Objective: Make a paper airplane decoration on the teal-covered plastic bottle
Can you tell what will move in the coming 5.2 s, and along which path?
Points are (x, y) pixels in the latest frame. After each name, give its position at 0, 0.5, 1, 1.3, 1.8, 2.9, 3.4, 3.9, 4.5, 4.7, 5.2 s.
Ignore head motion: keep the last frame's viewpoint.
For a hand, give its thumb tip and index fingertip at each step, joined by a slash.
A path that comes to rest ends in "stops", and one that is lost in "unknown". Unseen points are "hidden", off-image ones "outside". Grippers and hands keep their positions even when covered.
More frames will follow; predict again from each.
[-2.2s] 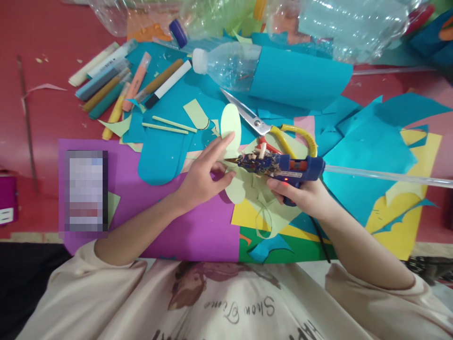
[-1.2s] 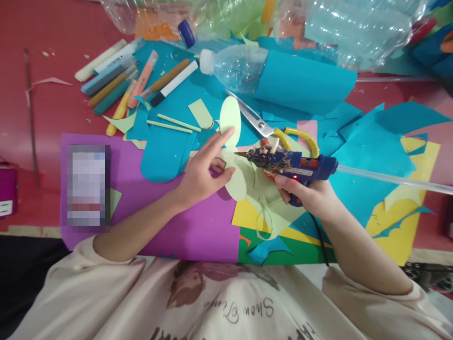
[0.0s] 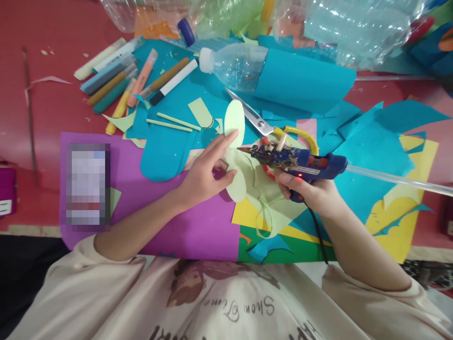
blue hot glue gun: (300, 163) (298, 164) (295, 165) (294, 166) (292, 167) (317, 154) (352, 157) (387, 160) stops
light green paper propeller: (233, 153) (233, 153) (232, 154) (231, 153) (230, 152) (228, 150) (230, 151) (226, 150) (222, 147) (223, 147) (229, 153)
teal-covered plastic bottle: (279, 74) (279, 74) (279, 74) (279, 74) (279, 74) (279, 74) (279, 74) (279, 74) (301, 74) (329, 139) (316, 177)
left hand: (240, 174)/(242, 132) (240, 173)/(244, 132) (239, 173)/(241, 132) (237, 171)/(238, 130) (235, 170)/(236, 129) (237, 170)/(232, 123) (233, 169)/(236, 126) (229, 166)/(233, 126) (228, 163)/(227, 121) (232, 165)/(230, 122) (232, 171)/(237, 129)
right hand: (271, 174)/(284, 186) (269, 176)/(283, 186) (267, 178)/(283, 187) (266, 179)/(282, 187) (267, 181)/(283, 187) (289, 168)/(292, 172) unknown

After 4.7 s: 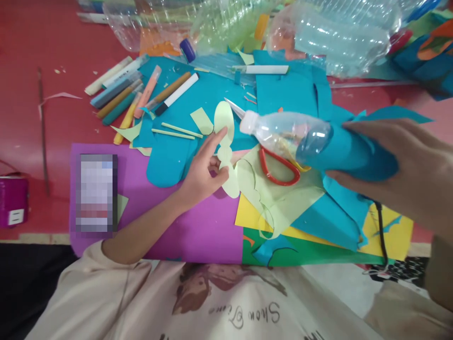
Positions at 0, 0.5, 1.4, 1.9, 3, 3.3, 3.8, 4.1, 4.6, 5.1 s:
light green paper propeller: (225, 153) (231, 159) (233, 159) (234, 160) (223, 157) stops
teal-covered plastic bottle: (322, 144) (312, 179) (307, 181) (302, 182) (278, 191) stops
left hand: (234, 169)/(231, 129) (235, 175)/(237, 136) (233, 175)/(243, 138) (227, 178)/(248, 143) (211, 173)/(228, 156) (213, 172)/(227, 158) (216, 170)/(222, 165) (218, 173)/(223, 167) (221, 193)/(216, 138) (203, 175)/(227, 154)
right hand: (329, 167)/(340, 124) (324, 198)/(327, 160) (319, 197)/(322, 171) (317, 197)/(320, 173) (289, 210)/(295, 185) (284, 211)/(290, 182) (283, 212)/(289, 187) (283, 212)/(289, 184) (280, 214)/(288, 188) (282, 214)/(290, 190)

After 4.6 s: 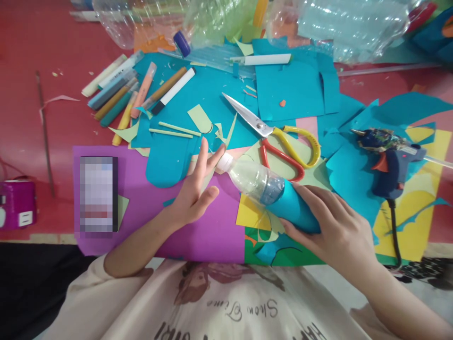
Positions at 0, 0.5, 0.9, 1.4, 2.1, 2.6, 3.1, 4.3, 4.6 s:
light green paper propeller: (222, 158) (223, 156) (216, 147) (216, 148) (202, 214) (225, 218) (226, 216) (225, 177) (176, 168)
teal-covered plastic bottle: (275, 192) (277, 192) (279, 175) (279, 176) (257, 178) (230, 141) (228, 141) (216, 93) (216, 93)
red and yellow scissors: (268, 132) (268, 132) (268, 132) (268, 132) (268, 132) (271, 137) (277, 126) (287, 115) (287, 115)
small light green rounded paper strip: (200, 118) (200, 118) (200, 118) (200, 118) (200, 118) (200, 118) (200, 118) (193, 115) (205, 127)
left hand: (218, 194)/(211, 136) (199, 175)/(226, 152) (200, 175)/(222, 147) (197, 172)/(220, 147) (218, 188)/(217, 163) (230, 178)/(215, 121) (226, 171)/(217, 122) (202, 123)/(185, 108) unknown
right hand: (282, 213)/(290, 187) (284, 214)/(293, 188) (290, 197)/(297, 168) (287, 198)/(293, 165) (277, 178)/(258, 160) (272, 154)/(272, 128) (282, 145)/(287, 132) (234, 183)/(230, 174) (237, 191)/(219, 174)

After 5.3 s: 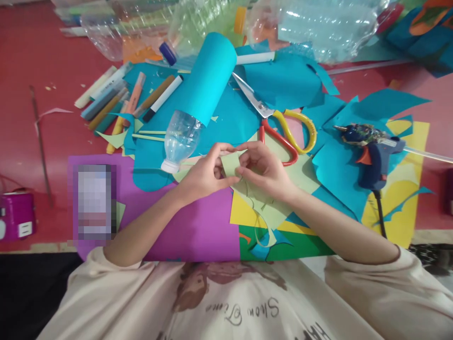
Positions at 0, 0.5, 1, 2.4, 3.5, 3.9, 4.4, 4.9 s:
left hand: (239, 179)/(235, 155) (226, 163)/(231, 152) (228, 161)/(234, 158) (237, 161)/(222, 166) (237, 163)/(223, 172) (238, 161)/(221, 172) (241, 168)/(220, 178) (242, 167)/(219, 179)
right hand: (234, 169)/(236, 153) (237, 162)/(237, 149) (240, 162)/(237, 154) (235, 171)/(239, 156) (232, 167)/(244, 172) (232, 167)/(245, 174) (233, 166)/(248, 174) (230, 168)/(249, 173)

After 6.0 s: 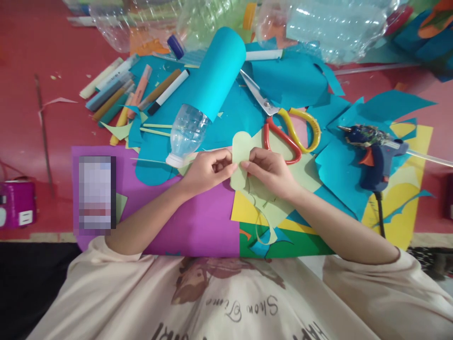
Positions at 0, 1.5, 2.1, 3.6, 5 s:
small light green rounded paper strip: (241, 161) (241, 159) (239, 157) (234, 149) (236, 154)
left hand: (238, 164)/(225, 173) (247, 165)/(227, 174) (244, 165)/(225, 175) (232, 156)/(219, 167) (228, 159)/(230, 166)
right hand: (236, 163)/(254, 171) (243, 157)/(251, 171) (239, 160)/(245, 168) (244, 160)/(244, 161) (238, 167)/(239, 156)

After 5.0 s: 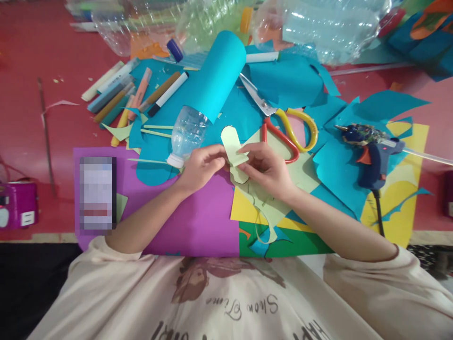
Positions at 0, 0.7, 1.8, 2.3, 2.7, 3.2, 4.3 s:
small light green rounded paper strip: (234, 154) (238, 152) (237, 164) (241, 162) (241, 162) (241, 162) (240, 169)
left hand: (226, 159)/(229, 166) (236, 160)/(236, 162) (232, 169)/(227, 175) (244, 168)/(222, 176) (242, 167)/(221, 176) (240, 166)/(221, 176) (236, 173)/(218, 179)
right hand: (237, 166)/(238, 156) (235, 167)/(239, 159) (247, 154)/(252, 144) (252, 151)/(256, 147) (251, 151)/(258, 147) (250, 152)/(259, 147) (247, 154)/(257, 147)

